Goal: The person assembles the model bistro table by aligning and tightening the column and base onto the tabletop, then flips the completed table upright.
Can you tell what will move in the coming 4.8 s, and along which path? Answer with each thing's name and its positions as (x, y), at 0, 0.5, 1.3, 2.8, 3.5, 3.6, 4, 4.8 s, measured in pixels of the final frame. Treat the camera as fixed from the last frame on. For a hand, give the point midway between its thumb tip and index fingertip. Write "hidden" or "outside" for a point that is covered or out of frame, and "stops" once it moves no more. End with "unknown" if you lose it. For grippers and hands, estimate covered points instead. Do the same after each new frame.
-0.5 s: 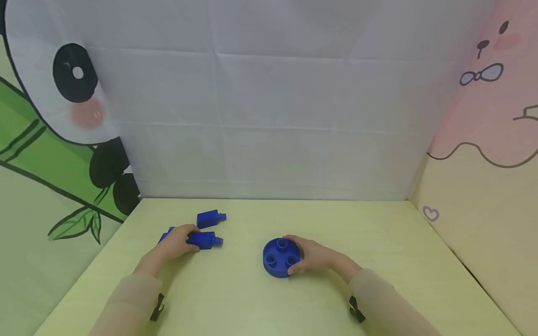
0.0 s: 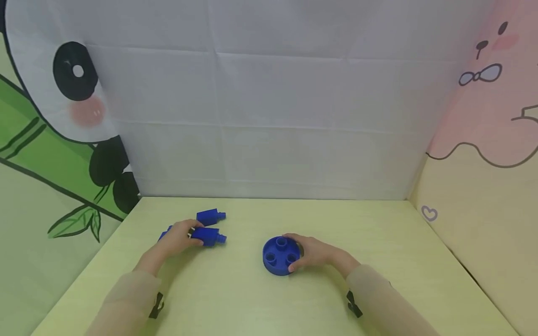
blue table leg with threaded tip: (208, 237) (216, 223) (253, 234) (270, 249) (267, 247) (267, 246) (266, 244) (268, 241)
left hand: (197, 234) (204, 221) (249, 230) (267, 248) (261, 241) (260, 240) (262, 236) (263, 235)

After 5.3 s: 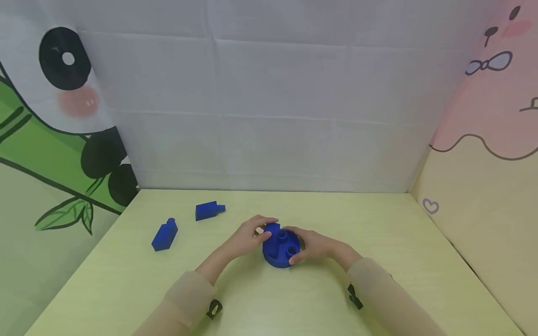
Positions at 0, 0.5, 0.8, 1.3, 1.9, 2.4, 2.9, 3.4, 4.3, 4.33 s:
left hand: (267, 225) (269, 229) (270, 229) (271, 235) (272, 232) (273, 239) (266, 240) (266, 236) (262, 238) (262, 238)

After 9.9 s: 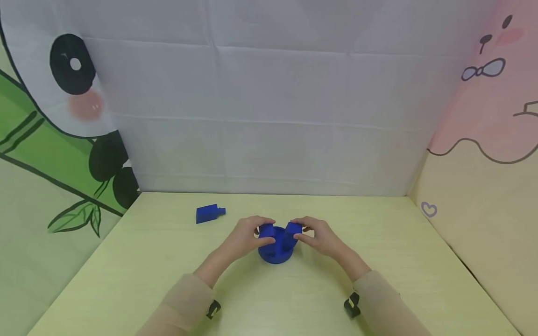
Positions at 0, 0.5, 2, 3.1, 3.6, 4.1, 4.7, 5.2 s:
left hand: (267, 231) (267, 231) (269, 237) (274, 237) (269, 239) (265, 241) (261, 242) (258, 238)

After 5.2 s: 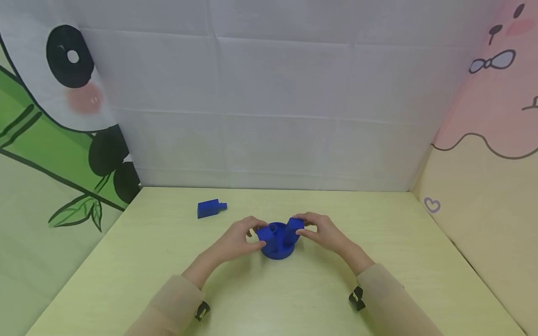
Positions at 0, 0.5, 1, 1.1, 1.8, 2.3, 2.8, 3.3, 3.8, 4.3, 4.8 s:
blue table leg with threaded tip: (266, 237) (266, 233) (265, 232) (266, 232) (269, 230) (271, 230) (272, 230) (276, 232) (277, 234) (277, 234) (271, 239)
left hand: (260, 234) (260, 228) (261, 226) (262, 228) (267, 224) (268, 221) (268, 226) (273, 228) (275, 230) (274, 233) (270, 235)

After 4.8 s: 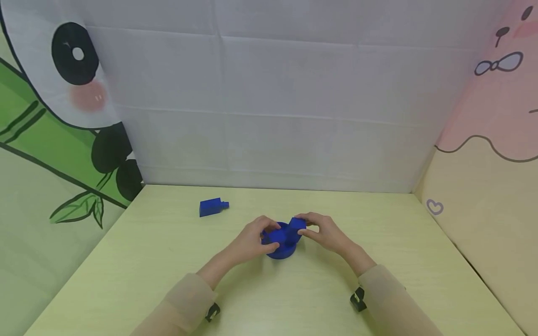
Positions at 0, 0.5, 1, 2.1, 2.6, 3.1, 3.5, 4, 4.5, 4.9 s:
blue table leg with threaded tip: (296, 229) (296, 229) (295, 229) (294, 230) (297, 227) (297, 225) (299, 219) (297, 215) stops
blue table leg with threaded tip: (273, 239) (271, 239) (270, 239) (269, 240) (270, 240) (273, 239) (284, 238) (295, 236) stops
blue table leg with threaded tip: (213, 206) (213, 206) (213, 206) (213, 206) (212, 206) (212, 207) (214, 205) (221, 202) (241, 209) (258, 211)
left hand: (272, 235) (270, 233) (267, 236) (220, 197) (204, 203) (202, 206) (203, 199) (211, 196) (233, 203) (250, 206)
right hand: (288, 225) (289, 224) (289, 224) (278, 228) (262, 238) (265, 238) (276, 237) (288, 235) stops

